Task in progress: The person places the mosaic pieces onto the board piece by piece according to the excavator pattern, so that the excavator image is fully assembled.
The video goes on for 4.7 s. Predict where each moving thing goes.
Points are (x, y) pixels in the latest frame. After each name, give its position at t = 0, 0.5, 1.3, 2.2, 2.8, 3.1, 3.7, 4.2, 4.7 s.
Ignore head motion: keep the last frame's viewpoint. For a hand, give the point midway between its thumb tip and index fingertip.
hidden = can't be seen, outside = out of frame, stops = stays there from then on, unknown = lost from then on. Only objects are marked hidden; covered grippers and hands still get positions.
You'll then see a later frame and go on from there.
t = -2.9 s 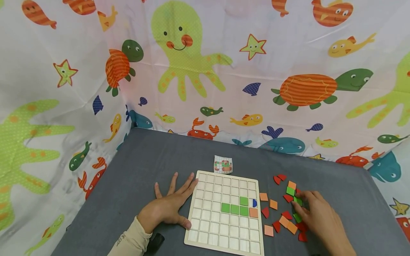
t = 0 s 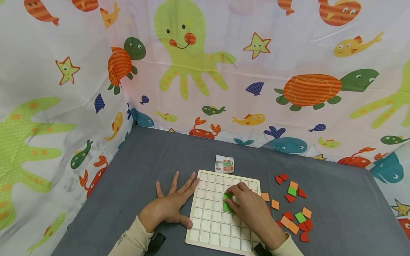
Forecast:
red quarter-circle tile: (267, 212) (267, 212) (267, 212) (267, 211) (260, 203) (248, 199) (236, 199) stops
right hand: (226, 198) (230, 196) (269, 207) (263, 211) (261, 203) (249, 200) (236, 200) stops

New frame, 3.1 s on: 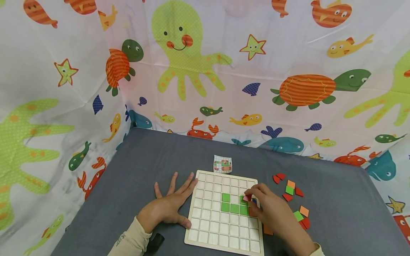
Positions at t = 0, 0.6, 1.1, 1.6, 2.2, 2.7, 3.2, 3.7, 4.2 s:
red quarter-circle tile: (247, 198) (234, 199) stops
right hand: (247, 200) (235, 200) (234, 200) (235, 202) (244, 201) (261, 202) (278, 201) (288, 201) (285, 200)

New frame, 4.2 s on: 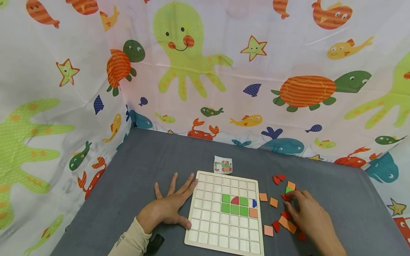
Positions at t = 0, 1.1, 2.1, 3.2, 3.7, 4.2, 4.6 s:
red quarter-circle tile: (286, 198) (274, 196) (227, 219) stops
right hand: (286, 201) (273, 197) (228, 221) (226, 222) (227, 222) (230, 220) (245, 212)

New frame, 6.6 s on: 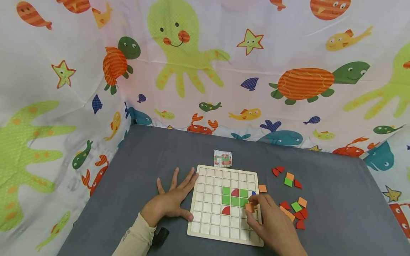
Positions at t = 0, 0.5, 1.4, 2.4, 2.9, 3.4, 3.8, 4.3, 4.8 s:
orange square tile: (250, 208) (235, 212) stops
orange square tile: (268, 220) (268, 220) (268, 220) (266, 220) (266, 220) (268, 220) (256, 213) (245, 213) (244, 213)
right hand: (248, 205) (234, 211) (233, 212) (265, 220) (265, 221) (266, 218) (257, 212) (243, 212) (242, 213)

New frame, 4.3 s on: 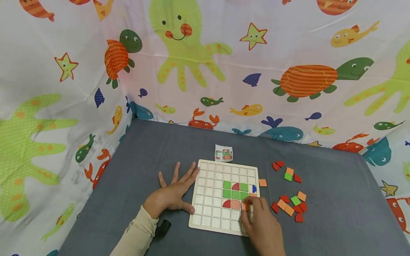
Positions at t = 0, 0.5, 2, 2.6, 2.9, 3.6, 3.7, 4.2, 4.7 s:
red quarter-circle tile: (275, 208) (275, 208) (275, 206) (273, 208) (269, 208) (260, 205) (260, 205) (258, 208) (254, 208)
right hand: (244, 205) (242, 206) (272, 205) (270, 207) (268, 206) (259, 204) (259, 204) (257, 208) (252, 209)

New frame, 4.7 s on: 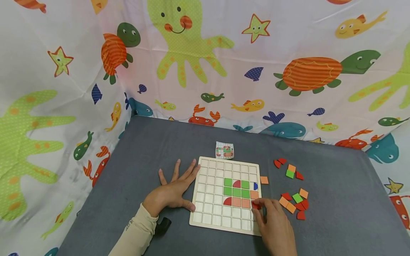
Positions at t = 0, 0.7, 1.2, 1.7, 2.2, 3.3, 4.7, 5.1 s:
red quarter-circle tile: (286, 196) (286, 196) (286, 196) (286, 196) (286, 196) (283, 189) (227, 210) (227, 210)
right hand: (254, 206) (253, 205) (262, 204) (284, 201) (290, 197) (284, 192) (230, 211) (230, 211)

